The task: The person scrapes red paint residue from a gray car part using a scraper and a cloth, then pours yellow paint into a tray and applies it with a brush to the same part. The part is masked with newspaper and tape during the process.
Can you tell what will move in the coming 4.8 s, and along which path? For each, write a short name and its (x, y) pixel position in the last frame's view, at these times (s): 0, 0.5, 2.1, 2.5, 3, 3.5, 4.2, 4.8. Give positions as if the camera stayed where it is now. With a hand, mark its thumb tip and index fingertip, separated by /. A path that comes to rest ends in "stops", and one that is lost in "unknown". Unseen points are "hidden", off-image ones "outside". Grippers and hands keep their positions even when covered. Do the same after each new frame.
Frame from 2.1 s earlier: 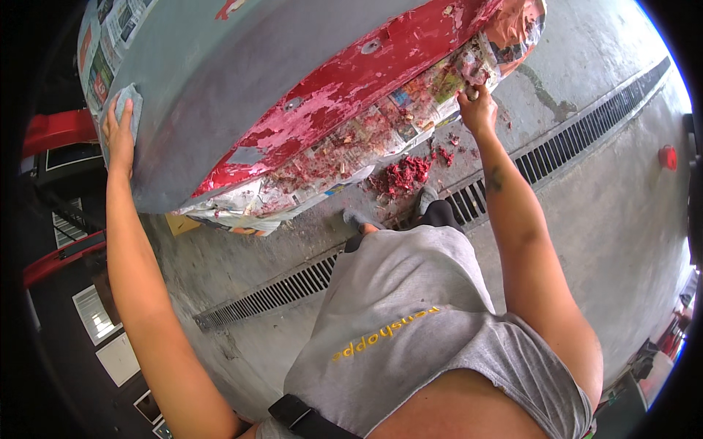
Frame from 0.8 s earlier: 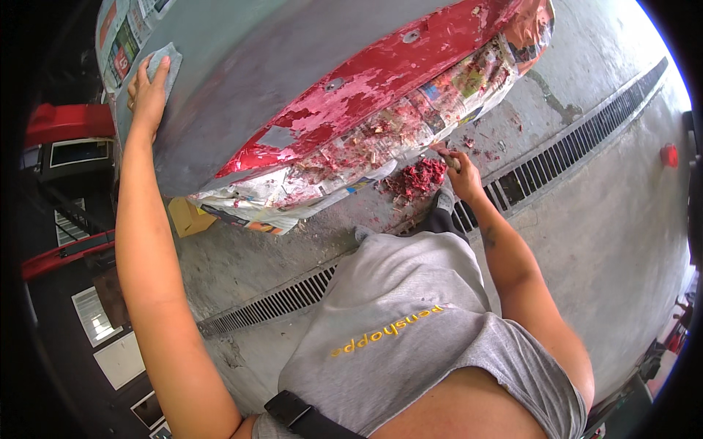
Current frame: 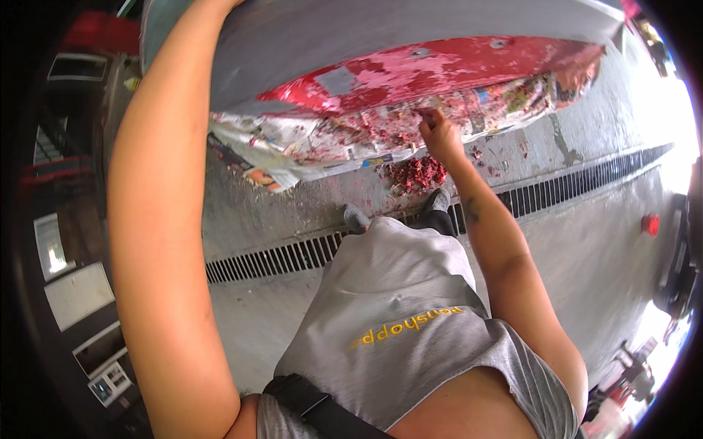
metal paint scraper: (426, 115) (382, 126) (345, 130) (423, 145) (327, 140) (373, 147) (452, 155) (431, 116)
right hand: (420, 122)/(423, 114) (382, 137)/(383, 122) (356, 145)/(352, 128) (436, 160)/(429, 145) (344, 154)/(335, 139) (396, 170)/(384, 151) (454, 170)/(459, 155) (432, 142)/(437, 122)

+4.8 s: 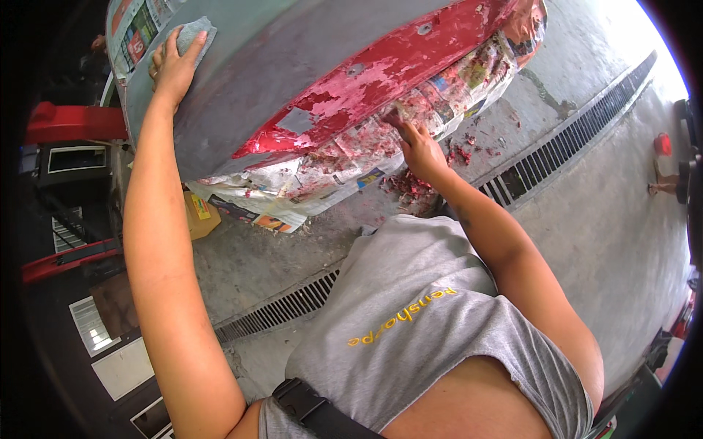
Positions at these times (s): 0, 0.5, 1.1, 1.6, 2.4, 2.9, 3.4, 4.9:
metal paint scraper: (397, 121) (388, 128) (423, 155) (455, 156) (402, 123) (203, 33) (158, 85) hidden
left hand: (203, 37)/(177, 26) (205, 37)/(178, 26) (207, 36)/(179, 24) (214, 37)/(191, 23) (228, 258)/(229, 258) (393, 324)/(395, 325) (317, 338)/(320, 339) (159, 269)/(161, 270)
right hand: (405, 145)/(404, 124) (396, 143)/(395, 126) (426, 170)/(430, 154) (453, 165)/(466, 160) (420, 133)/(412, 113) (210, 29)/(216, 7) (263, 250)/(245, 239) (226, 195)/(231, 195)

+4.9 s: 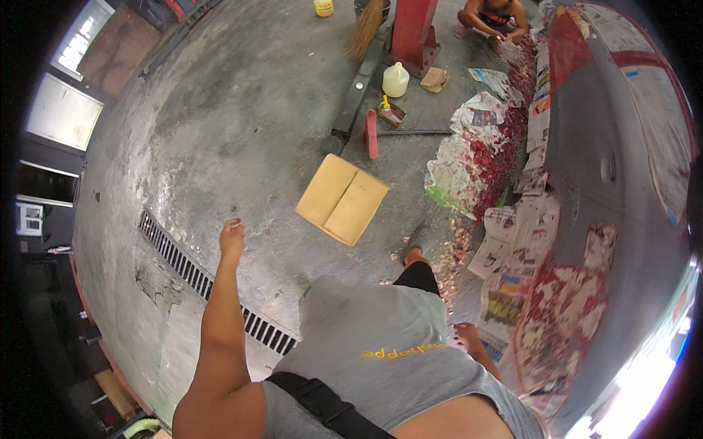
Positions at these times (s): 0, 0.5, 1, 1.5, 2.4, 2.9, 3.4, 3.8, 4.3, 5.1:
cut-open tin tray: (391, 114) (391, 114) (391, 114) (389, 112) (399, 98) (356, 20) outside outside outside outside
yellow-handled paintbrush: (386, 105) (386, 105) (386, 105) (386, 102) (397, 85) (348, 10) outside outside outside outside
left hand: (243, 227)/(240, 224) (295, 249)/(288, 244) (292, 220)/(286, 219) (305, 221)/(299, 230) (339, 114)/(333, 120) (351, 22)/(345, 34) (244, 5)/(251, 9) outside outside outside
right hand: (454, 323)/(453, 326) (480, 218)/(482, 218) (421, 130)/(429, 124) (394, 125)/(402, 109) (407, 108)/(409, 94) (379, 30)/(367, 15) outside outside outside outside

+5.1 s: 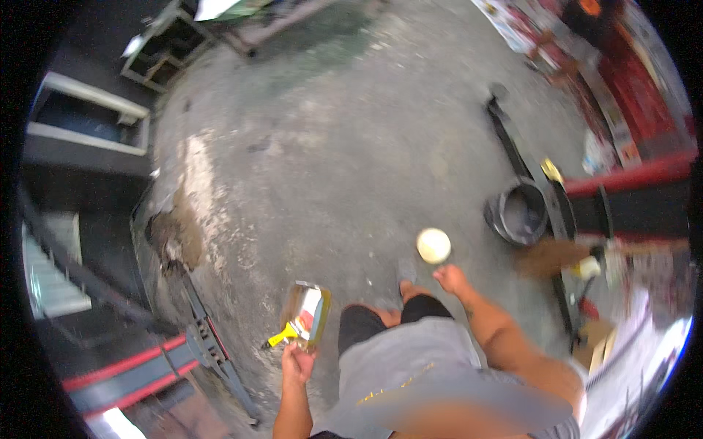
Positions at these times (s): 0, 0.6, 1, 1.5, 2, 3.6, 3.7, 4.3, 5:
cut-open tin tray: (305, 315) (313, 202) (348, 180) (411, 190) (406, 156) (431, 208) stops
yellow-handled paintbrush: (287, 333) (287, 209) (317, 176) (380, 173) (386, 138) (426, 193) stops
left hand: (293, 346)/(298, 331) (284, 221)/(292, 219) (311, 188)/(320, 185) (373, 184)/(380, 180) (378, 141)/(377, 149) (428, 187)/(427, 182) (427, 188)/(426, 182) (430, 237)/(439, 238) (435, 258)/(439, 246)
right hand: (434, 277)/(437, 277) (442, 320)/(437, 328) (421, 310)/(419, 311) (412, 290)/(411, 291) (377, 257)/(375, 258) (424, 256)/(422, 261) (424, 256)/(422, 261) (425, 255)/(421, 260) (429, 253)/(429, 258)

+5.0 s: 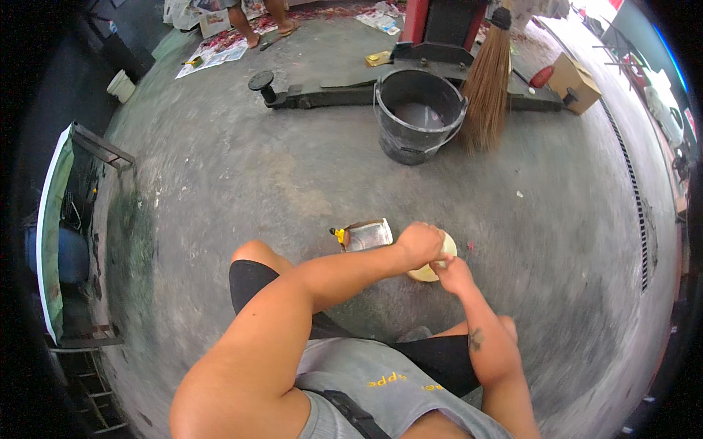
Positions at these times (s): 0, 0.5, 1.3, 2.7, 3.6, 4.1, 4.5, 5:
plastic jug of yellow liquid: (433, 257) (432, 252) (430, 251) (396, 271) (398, 277) stops
left hand: (448, 257)/(430, 244) (418, 252)/(437, 246) (373, 281)/(368, 266) (396, 263)/(418, 268) (397, 277)/(413, 280) (396, 276)/(414, 282) (395, 275)/(412, 278) (392, 271)/(412, 271)
right hand: (434, 262)/(440, 264) (426, 255)/(435, 259) (431, 263)/(441, 269) (400, 272)/(416, 230) (390, 269)/(408, 238) stops

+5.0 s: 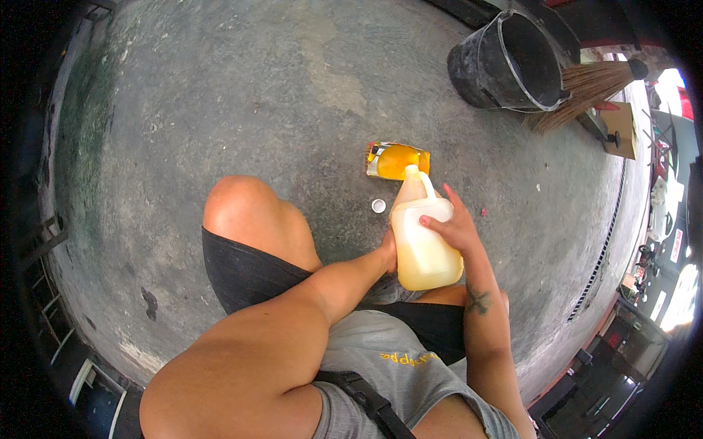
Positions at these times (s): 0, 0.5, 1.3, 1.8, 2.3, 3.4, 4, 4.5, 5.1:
plastic jug of yellow liquid: (424, 232) (426, 231) (427, 233) (425, 230) (454, 224) (470, 208) stops
white jug cap: (378, 205) (378, 205) (378, 205) (378, 205) (378, 205) (518, 223) (518, 232) hidden hidden
left hand: (412, 214)/(431, 222) (407, 217)/(426, 224) (409, 217)/(427, 225) (393, 215)/(413, 227) (429, 200)/(429, 203) (502, 224)/(507, 214) (509, 218)/(526, 215) (503, 224)/(511, 215) (497, 224)/(505, 213)
right hand: (421, 222)/(447, 186) (424, 221)/(449, 186) (428, 224)/(454, 191) (430, 235)/(442, 201) (477, 224)/(475, 217) (465, 227)/(468, 224) (468, 228)/(473, 222) stops

